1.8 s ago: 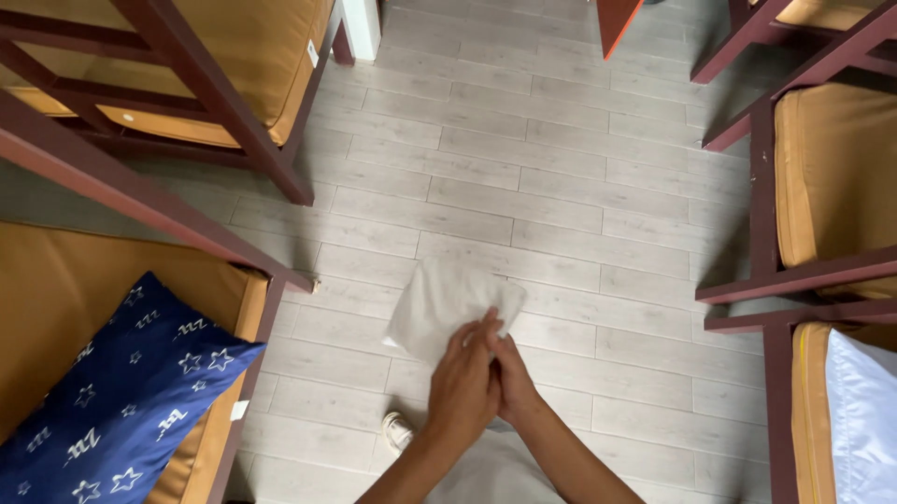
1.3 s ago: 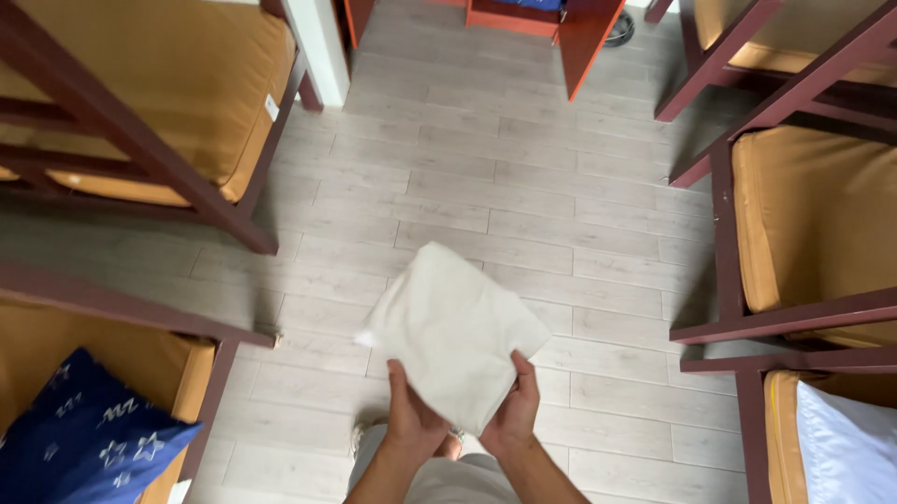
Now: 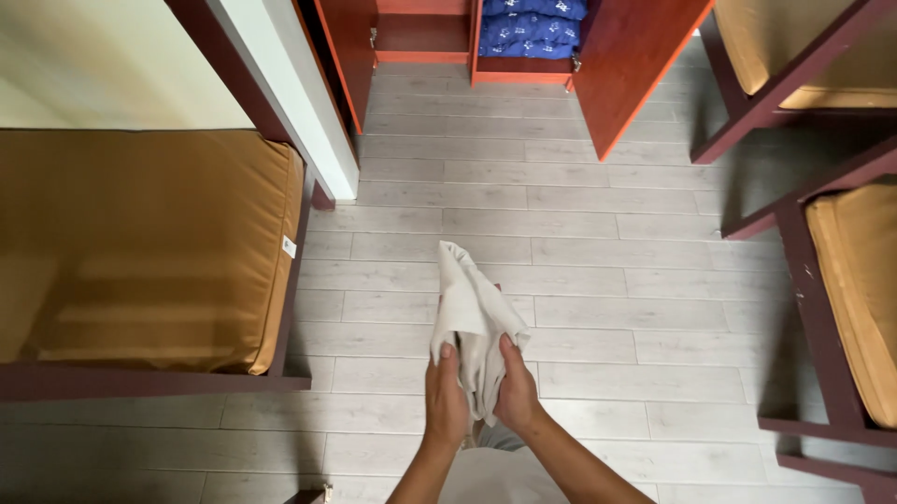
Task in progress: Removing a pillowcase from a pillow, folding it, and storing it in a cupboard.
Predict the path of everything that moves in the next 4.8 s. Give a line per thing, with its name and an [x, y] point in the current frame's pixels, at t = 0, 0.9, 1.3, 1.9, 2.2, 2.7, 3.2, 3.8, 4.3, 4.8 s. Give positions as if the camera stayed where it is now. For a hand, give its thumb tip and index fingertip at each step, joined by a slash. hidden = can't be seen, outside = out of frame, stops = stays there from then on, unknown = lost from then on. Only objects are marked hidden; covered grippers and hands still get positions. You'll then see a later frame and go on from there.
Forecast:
folded white pillowcase: [474, 329] [416, 132] [401, 112] [421, 122] [425, 152] [395, 95] [426, 54] [468, 94] [453, 57] [456, 65]
left hand: [447, 344]/[457, 318] [407, 135]/[393, 119] [374, 80]/[363, 42] [374, 79]/[375, 60] [379, 114]/[386, 101] [384, 41]/[370, 21] [365, 68]/[404, 89] [424, 79]/[417, 67] [450, 51]/[445, 20] [449, 82]/[448, 38]
right hand: [506, 337]/[477, 322] [424, 180]/[417, 168] [430, 122]/[420, 120] [456, 131]/[443, 126] [459, 157]/[446, 152] [436, 106]/[437, 111] [461, 34]/[466, 37] [504, 95]/[511, 101] [455, 40]/[470, 36] [453, 75]/[473, 49]

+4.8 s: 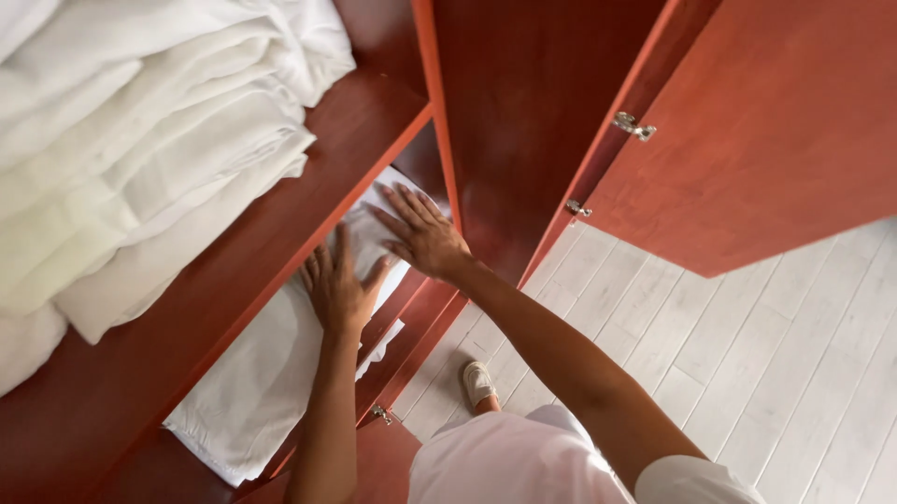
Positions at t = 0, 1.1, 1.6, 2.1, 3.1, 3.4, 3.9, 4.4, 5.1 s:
left hand: [390, 259]/[339, 219] [473, 363]/[505, 336] [448, 381]/[486, 371] [492, 364]/[528, 372] [611, 460]/[646, 478] outside outside outside outside
right hand: [382, 247]/[372, 205] [508, 378]/[533, 374] [506, 442]/[534, 454] [500, 431]/[522, 459] outside outside outside outside outside

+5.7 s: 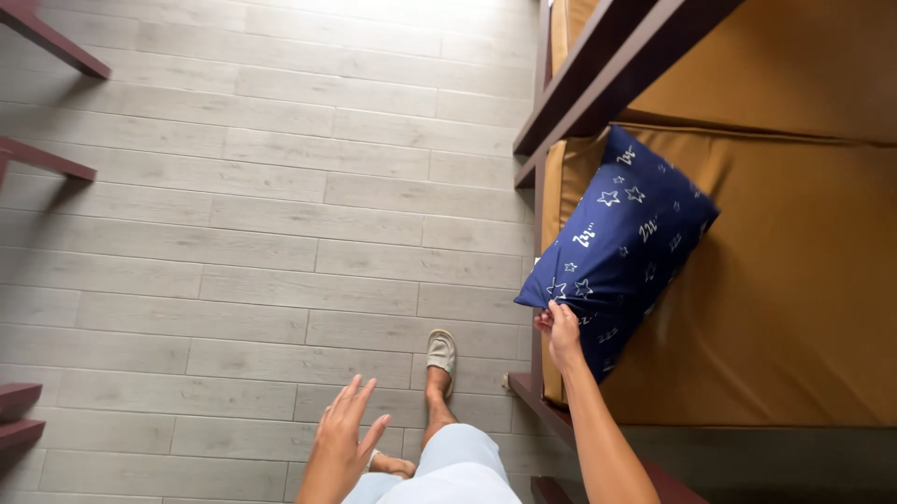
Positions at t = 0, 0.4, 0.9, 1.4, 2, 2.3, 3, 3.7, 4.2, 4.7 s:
navy star-patterned pillow: [617, 252] [291, 372] outside [29, 503] outside outside outside outside outside outside
left hand: [386, 415]/[370, 376] [212, 373]/[263, 359] outside outside outside outside outside outside outside outside
right hand: [552, 300]/[549, 308] [323, 480]/[348, 493] outside/[178, 471] [158, 402]/[143, 397] outside [56, 389]/[51, 397] outside outside outside outside

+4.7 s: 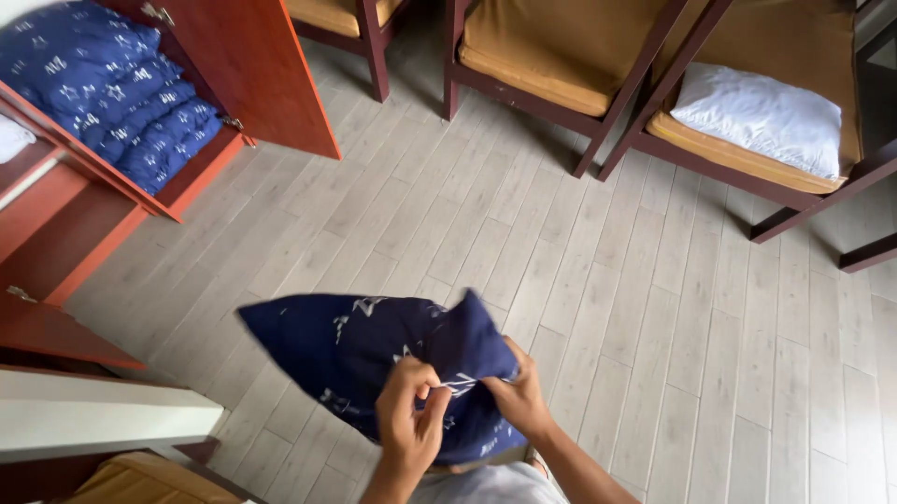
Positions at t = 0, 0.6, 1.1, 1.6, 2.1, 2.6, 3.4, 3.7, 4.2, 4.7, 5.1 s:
navy star-patterned pillow: [399, 371] [462, 428] [407, 491] outside outside outside outside outside outside outside outside
left hand: [450, 383]/[433, 372] [328, 365]/[351, 357] [446, 476]/[442, 474] outside outside outside outside outside outside outside outside
right hand: [478, 374]/[481, 349] [526, 426]/[538, 397] outside/[469, 441] [646, 473]/[602, 456] [674, 495]/[665, 503] outside outside/[576, 488] outside outside/[530, 503] [508, 484]/[495, 474] outside

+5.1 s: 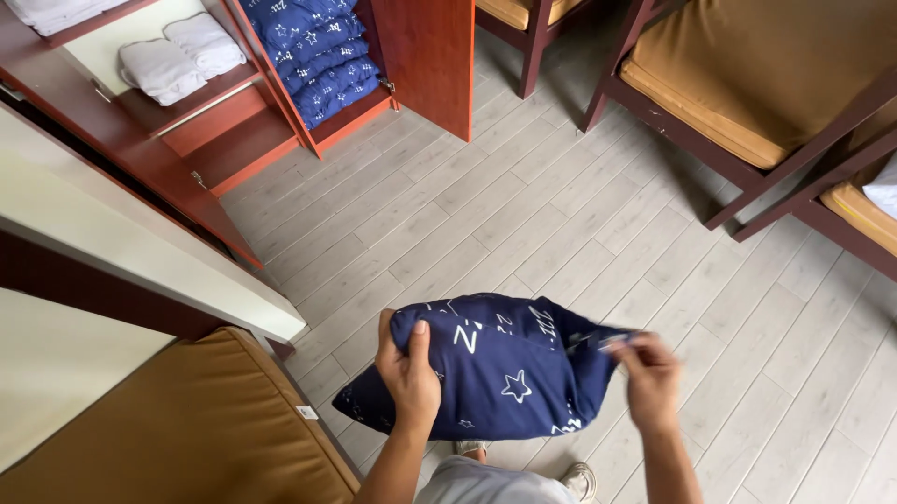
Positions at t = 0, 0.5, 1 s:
navy star-patterned pillow: [491, 367] [524, 382] [634, 357]
left hand: [413, 322]/[417, 331] [551, 364]/[525, 344] [413, 368]/[398, 363]
right hand: [622, 341]/[628, 342] [534, 381]/[542, 345] [719, 329]/[722, 310]

